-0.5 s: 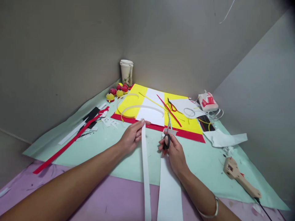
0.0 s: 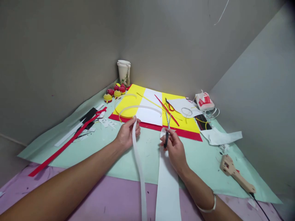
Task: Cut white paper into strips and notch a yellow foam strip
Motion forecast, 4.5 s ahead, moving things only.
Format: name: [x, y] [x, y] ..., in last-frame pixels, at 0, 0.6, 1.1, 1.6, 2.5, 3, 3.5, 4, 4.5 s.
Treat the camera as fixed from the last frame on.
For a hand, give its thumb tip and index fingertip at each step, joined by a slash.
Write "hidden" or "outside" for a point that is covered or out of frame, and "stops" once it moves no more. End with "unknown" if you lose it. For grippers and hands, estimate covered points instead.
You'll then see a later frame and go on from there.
narrow yellow foam strip with white backing: [141, 169] [145, 167] [143, 167] [148, 165] [130, 126] [174, 73] [172, 137] [173, 135] [169, 140]
black-handled scissors: [167, 133] [178, 123] [187, 112] [173, 124] [164, 134] [167, 133] [174, 125] [172, 126] [168, 128]
wide long white sheet: [168, 181] [168, 181] [168, 167] [169, 170] [174, 163] stops
left hand: [137, 116]/[139, 122] [140, 119]/[139, 124] [140, 119]/[140, 124] [137, 116]/[139, 122] [97, 55]/[112, 63] [134, 65]/[137, 51] [153, 151]/[166, 147] [162, 152]/[165, 151] [165, 155]/[163, 152]
right hand: [166, 135]/[166, 129] [175, 129]/[178, 121] [183, 115]/[186, 109] [169, 128]/[169, 124] [163, 134]/[161, 131] [166, 131]/[164, 130] [177, 130]/[172, 125] [175, 131]/[171, 124] [171, 133]/[167, 126]

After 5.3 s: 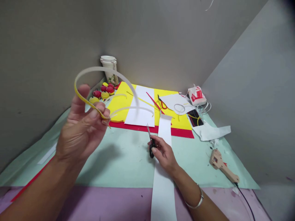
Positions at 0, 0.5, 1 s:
narrow yellow foam strip with white backing: [90, 69] [137, 120] [143, 125]
black-handled scissors: [151, 141] [155, 137] [148, 144]
left hand: [107, 114]/[91, 92] [145, 138]/[145, 139] [145, 144]/[148, 142]
right hand: [153, 148]/[151, 137] [151, 146]/[153, 133] [149, 155]/[146, 142]

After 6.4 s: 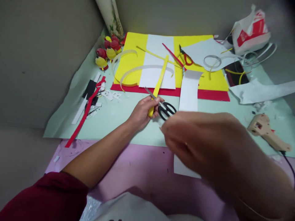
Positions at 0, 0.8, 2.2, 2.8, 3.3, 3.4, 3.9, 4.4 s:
narrow yellow foam strip with white backing: [161, 79] [158, 81] [156, 82] [148, 81] [144, 78] [143, 77] [146, 75] [147, 75]
black-handled scissors: [161, 106] [174, 101] [170, 113] [168, 114] [162, 118] stops
left hand: [161, 100]/[163, 101] [155, 98]/[162, 100] [160, 99]/[162, 100] [156, 96]/[154, 102] [154, 96]/[153, 98] [153, 96]/[152, 97] [156, 97]/[154, 96] [157, 99]/[156, 99]
right hand: [177, 124]/[173, 130] [172, 108]/[171, 98] [169, 116]/[167, 108] [167, 121]/[165, 110] [165, 127]/[160, 114] [165, 128]/[159, 114] [164, 128]/[160, 115] [161, 128]/[160, 117]

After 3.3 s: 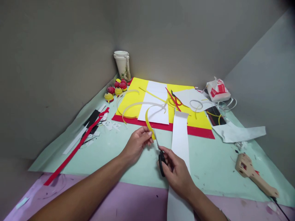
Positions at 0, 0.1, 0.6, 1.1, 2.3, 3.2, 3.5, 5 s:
narrow yellow foam strip with white backing: [147, 117] [146, 116] [148, 115] [149, 116] [150, 116] [151, 116] [151, 116] [152, 129]
left hand: [153, 132]/[152, 133] [153, 132]/[152, 133] [155, 134]/[153, 132] [156, 136]/[155, 135] [156, 136]/[155, 136] [157, 137]/[156, 139] [157, 137]/[156, 138] [155, 122]/[155, 124]
right hand: [162, 164]/[157, 149] [162, 164]/[157, 149] [161, 165]/[157, 150] [159, 165]/[158, 152] [161, 163]/[157, 149] [160, 164]/[157, 152] [161, 163]/[157, 151] [156, 162]/[159, 146]

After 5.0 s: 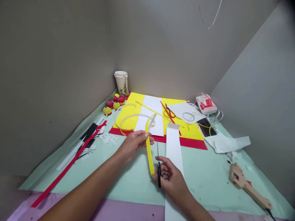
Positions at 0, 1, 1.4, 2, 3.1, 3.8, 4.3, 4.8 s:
narrow yellow foam strip with white backing: [148, 141] [149, 140] [147, 140] [145, 138] [145, 138] [147, 138] [145, 137] [143, 136]
black-handled scissors: [159, 165] [163, 161] [163, 159] [156, 170] [157, 168] [157, 168] [159, 168] [156, 169]
left hand: [150, 134]/[151, 136] [154, 151]/[153, 152] [151, 150]/[150, 153] [150, 147]/[149, 150] [149, 147]/[149, 150] [152, 149]/[151, 152] [150, 147]/[149, 150] [147, 144]/[148, 147]
right hand: [152, 176]/[155, 159] [158, 168]/[158, 157] [160, 164]/[160, 153] [155, 177]/[152, 167] [157, 177]/[153, 167] [158, 178]/[154, 165] [158, 175]/[154, 165] [156, 178]/[153, 168]

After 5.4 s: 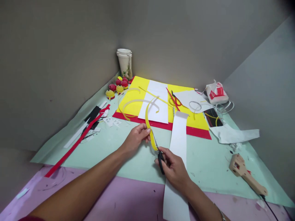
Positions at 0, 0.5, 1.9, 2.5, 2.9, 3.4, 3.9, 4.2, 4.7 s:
narrow yellow foam strip with white backing: [147, 121] [147, 121] [150, 123] [151, 123] [155, 125] [155, 129] stops
black-handled scissors: [159, 153] [160, 152] [159, 151] [167, 147] [168, 142] [168, 142] [166, 143] stops
left hand: [152, 129]/[151, 133] [152, 129]/[151, 133] [154, 132]/[154, 136] [155, 133]/[154, 136] [159, 139]/[156, 138] [161, 144]/[159, 141] [163, 148]/[161, 141] [162, 147]/[161, 141] [159, 135]/[160, 139]
right hand: [160, 161]/[156, 150] [160, 161]/[156, 150] [160, 161]/[156, 150] [164, 151]/[163, 142] [164, 153]/[169, 136] [159, 154]/[169, 134] [157, 158]/[167, 135] stops

